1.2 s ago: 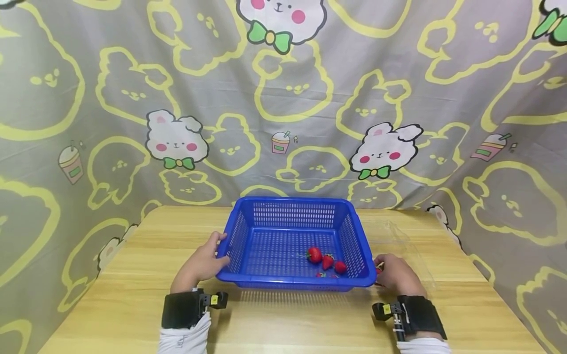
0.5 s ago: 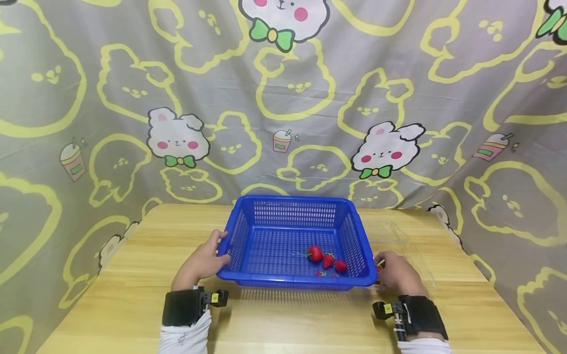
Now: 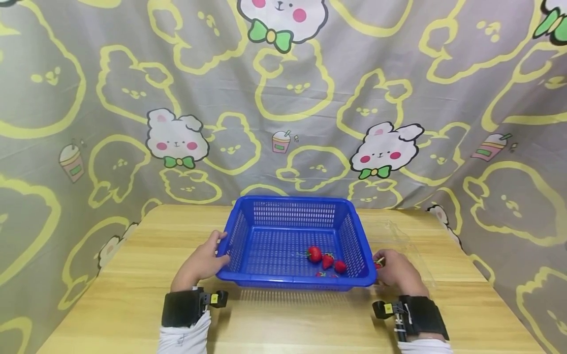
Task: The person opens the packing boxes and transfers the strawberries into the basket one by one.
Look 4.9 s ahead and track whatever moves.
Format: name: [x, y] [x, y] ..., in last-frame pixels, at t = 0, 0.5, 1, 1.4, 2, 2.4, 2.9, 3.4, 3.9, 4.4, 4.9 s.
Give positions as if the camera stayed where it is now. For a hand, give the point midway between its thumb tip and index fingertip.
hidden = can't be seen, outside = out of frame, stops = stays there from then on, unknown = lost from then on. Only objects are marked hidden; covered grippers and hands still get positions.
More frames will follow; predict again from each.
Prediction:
red strawberry with green leaves: [379, 264] [379, 261] [379, 259] [379, 258] [380, 256] [380, 254] [379, 253] [383, 250] [383, 249] [377, 249] [368, 250]
right hand: [374, 271] [376, 268] [377, 266] [376, 263] [376, 260] [377, 258] [376, 256] [379, 252] [378, 249] [372, 248] [362, 250]

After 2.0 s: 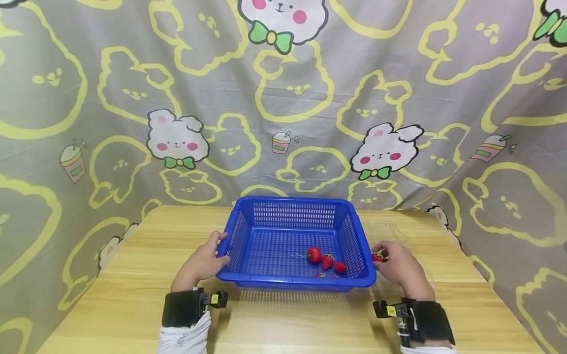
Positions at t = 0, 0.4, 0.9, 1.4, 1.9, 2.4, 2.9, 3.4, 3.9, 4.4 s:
red strawberry with green leaves: [380, 257] [380, 255] [379, 254] [383, 251] [383, 249] [377, 249] [368, 251] [354, 254] [349, 256] hidden
right hand: [376, 261] [376, 259] [375, 257] [379, 253] [378, 250] [371, 249] [362, 251] [349, 254] [343, 256] unknown

